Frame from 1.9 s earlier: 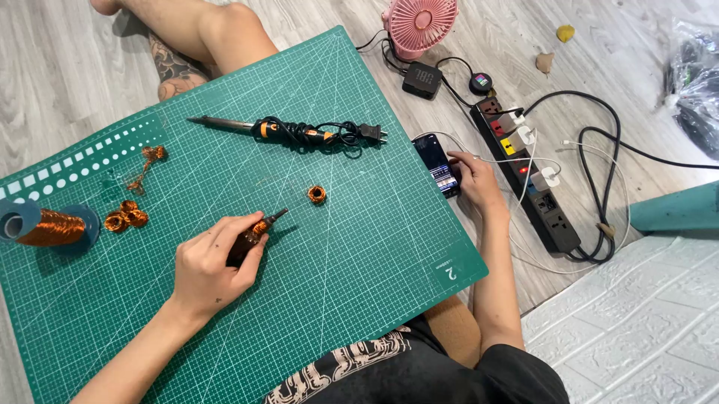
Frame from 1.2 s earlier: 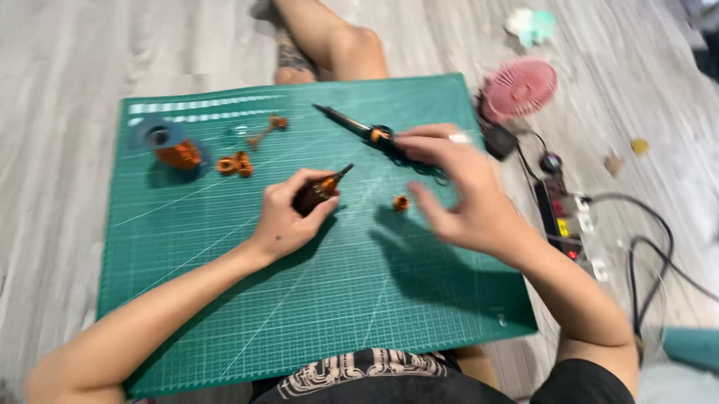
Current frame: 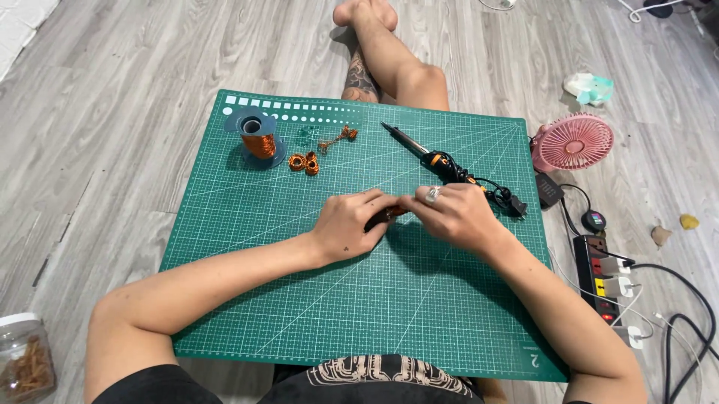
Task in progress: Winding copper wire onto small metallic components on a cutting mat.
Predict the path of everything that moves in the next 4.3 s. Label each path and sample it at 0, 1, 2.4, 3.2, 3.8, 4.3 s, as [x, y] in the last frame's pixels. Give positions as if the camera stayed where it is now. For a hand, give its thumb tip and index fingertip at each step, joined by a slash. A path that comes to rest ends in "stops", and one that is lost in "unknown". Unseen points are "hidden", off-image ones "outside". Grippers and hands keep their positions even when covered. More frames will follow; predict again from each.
dark motor armature with copper windings: [383, 215] [384, 211] [361, 175] [391, 208] stops
left hand: [390, 222]/[396, 201] [402, 223]/[404, 197] [377, 181]/[370, 152] [392, 218]/[402, 185] [397, 217]/[406, 191] [396, 220]/[408, 196]
right hand: [418, 208]/[405, 198] [415, 195]/[409, 192] [409, 192]/[406, 188] [432, 196]/[412, 185] [425, 181]/[413, 183] [430, 202]/[414, 197]

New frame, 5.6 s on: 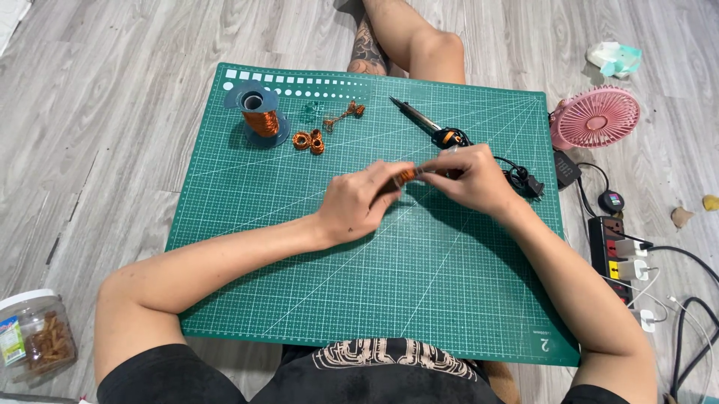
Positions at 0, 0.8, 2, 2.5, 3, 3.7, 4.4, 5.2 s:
dark motor armature with copper windings: [393, 182] [400, 194] [376, 158] [365, 152] [364, 152] [364, 152] [406, 198] [395, 196]
small copper wire ring coil: hidden [456, 169] [425, 168] [424, 175] [434, 175] hidden hidden hidden
left hand: [400, 194]/[411, 164] [405, 205]/[422, 174] [389, 169]/[393, 136] [378, 158]/[376, 127] [378, 157]/[374, 126] [378, 157]/[374, 128] [407, 212]/[425, 188] [406, 208]/[419, 180]
right hand: [421, 175]/[420, 169] [429, 170]/[423, 159] [424, 174]/[418, 159] [420, 185]/[413, 148] [428, 187]/[419, 172] [437, 157]/[438, 143] [436, 173]/[417, 162] [434, 164]/[423, 166]

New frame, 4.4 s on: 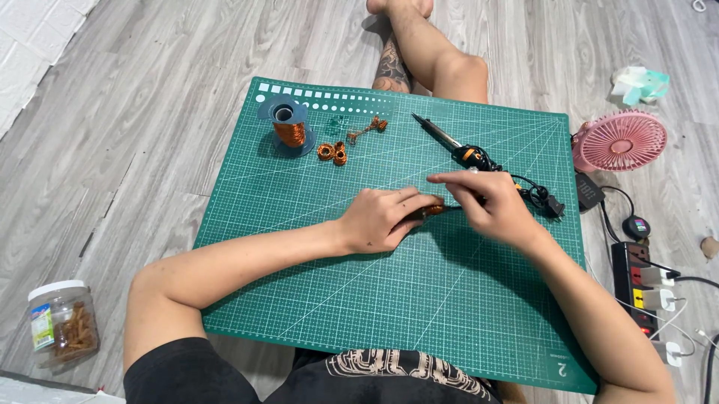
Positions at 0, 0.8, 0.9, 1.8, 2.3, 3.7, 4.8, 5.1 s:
dark motor armature with copper windings: [422, 210] [412, 207] [407, 197] [418, 219] [384, 167] [416, 210] [416, 207] [413, 197]
left hand: [423, 224]/[442, 201] [423, 219]/[436, 192] [418, 208]/[426, 177] [422, 231]/[442, 206] [401, 175]/[398, 147] [414, 221]/[432, 195] [422, 219]/[435, 188] [418, 210]/[426, 183]
right hand: [453, 186]/[435, 175] [451, 178]/[440, 179] [447, 190]/[434, 184] [452, 176]/[442, 163] [441, 193]/[432, 184] [445, 202]/[439, 198] [448, 191]/[444, 185] [442, 207]/[431, 200]

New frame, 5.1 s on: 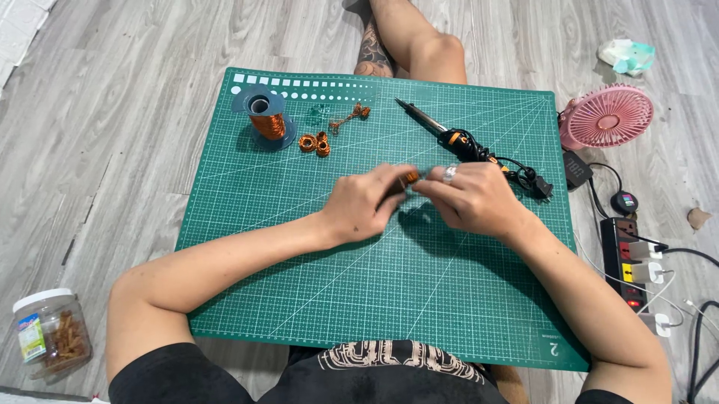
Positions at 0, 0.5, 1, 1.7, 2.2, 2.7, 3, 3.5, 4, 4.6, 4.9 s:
dark motor armature with copper windings: [400, 184] [405, 197] [377, 161] [389, 175] [377, 173] [382, 174] [380, 171] [364, 158] [367, 160] [352, 153] [401, 197]
left hand: [406, 198]/[413, 169] [412, 209]/[423, 181] [393, 169]/[393, 143] [402, 186]/[407, 159] [389, 183]/[396, 159] [390, 183]/[400, 160] [389, 182]/[399, 159] [375, 161]/[378, 139] [377, 166]/[381, 141] [366, 157]/[364, 131] [400, 208]/[418, 183]
right hand: [430, 193]/[418, 186] [437, 179]/[427, 169] [434, 178]/[421, 157] [435, 157]/[440, 131] [432, 151]/[428, 140] [450, 151]/[434, 145] [447, 147]/[433, 144] [421, 184]/[423, 169] [429, 163]/[422, 157] [423, 212]/[408, 208] [438, 186]/[416, 171]

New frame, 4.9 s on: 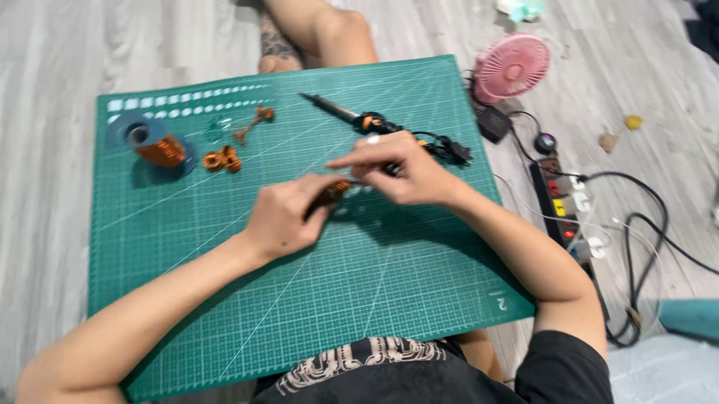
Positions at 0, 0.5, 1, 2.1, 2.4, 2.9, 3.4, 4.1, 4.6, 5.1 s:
dark motor armature with copper windings: [328, 195] [329, 200] [294, 175] [314, 193] [332, 209] [327, 200] [305, 179] [307, 181] [332, 206] [338, 207]
left hand: [330, 206]/[340, 178] [336, 207]/[342, 179] [312, 179]/[304, 151] [326, 197]/[328, 172] [338, 215]/[345, 185] [332, 209]/[332, 175] [318, 185]/[310, 158] [320, 186]/[314, 160] [342, 210]/[346, 183] [339, 216]/[344, 184]
right hand: [359, 177]/[331, 168] [366, 158]/[341, 153] [361, 181]/[343, 179] [351, 188]/[339, 181] [349, 168]/[342, 158] [358, 184]/[345, 180] [349, 200]/[342, 197] [349, 197]/[341, 193] [362, 171]/[353, 162] [363, 175]/[360, 172]

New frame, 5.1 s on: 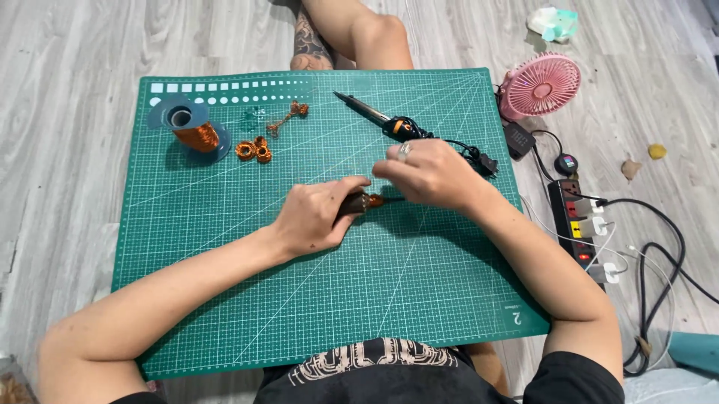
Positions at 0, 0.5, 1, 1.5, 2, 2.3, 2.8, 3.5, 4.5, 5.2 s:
dark motor armature with copper windings: [357, 203] [330, 171] [350, 195] [353, 195] [341, 184] [330, 172] [341, 185] [313, 163] [325, 170] [348, 201]
left hand: [357, 211]/[366, 181] [344, 177]/[340, 148] [355, 203]/[366, 176] [353, 203]/[365, 180] [357, 192]/[358, 159] [347, 181]/[346, 152] [356, 196]/[360, 163] [328, 167]/[325, 141] [339, 174]/[337, 143] [356, 208]/[366, 181]
right hand: [385, 174]/[383, 170] [378, 195]/[366, 187] [378, 176]/[371, 164] [379, 186]/[379, 177] [376, 178]/[370, 165] [374, 171]/[370, 145] [373, 175]/[371, 161] [376, 177]/[379, 166] [362, 202]/[349, 196] [370, 167]/[362, 161]

